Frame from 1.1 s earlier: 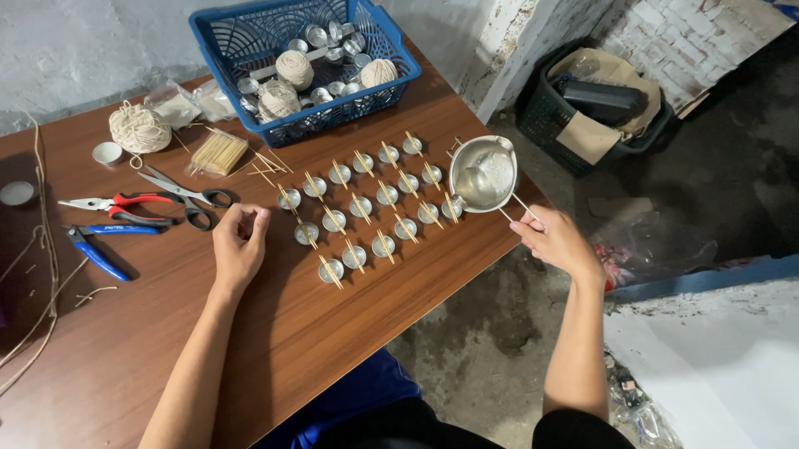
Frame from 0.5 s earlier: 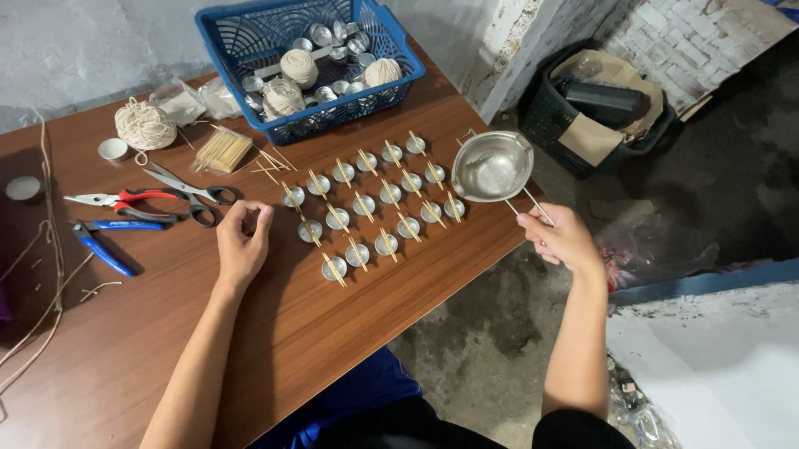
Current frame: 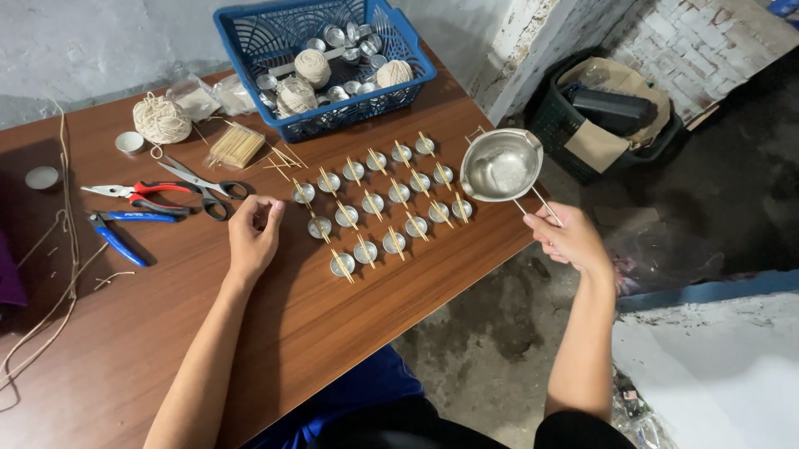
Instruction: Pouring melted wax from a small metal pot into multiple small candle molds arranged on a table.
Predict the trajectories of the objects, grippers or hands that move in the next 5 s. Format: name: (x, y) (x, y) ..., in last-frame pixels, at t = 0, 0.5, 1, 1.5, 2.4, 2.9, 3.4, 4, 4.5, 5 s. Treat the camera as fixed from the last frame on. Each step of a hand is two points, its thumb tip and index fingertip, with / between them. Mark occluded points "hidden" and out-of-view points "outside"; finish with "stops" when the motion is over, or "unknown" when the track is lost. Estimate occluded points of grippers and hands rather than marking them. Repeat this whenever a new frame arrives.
small metal pouring pot with wire handle: (502, 166) (498, 176) (495, 177) (498, 178) (374, 147) (72, 198) outside outside outside outside
left hand: (281, 202)/(278, 206) (282, 203)/(279, 205) (282, 202)/(278, 204) (281, 201)/(278, 204) (193, 249)/(194, 251) (134, 267)/(140, 259) outside outside outside outside
right hand: (528, 218)/(533, 227) (527, 228)/(531, 234) (524, 230)/(529, 237) (527, 228)/(531, 236) (416, 208)/(422, 213) (161, 249)/(174, 250) outside outside outside outside

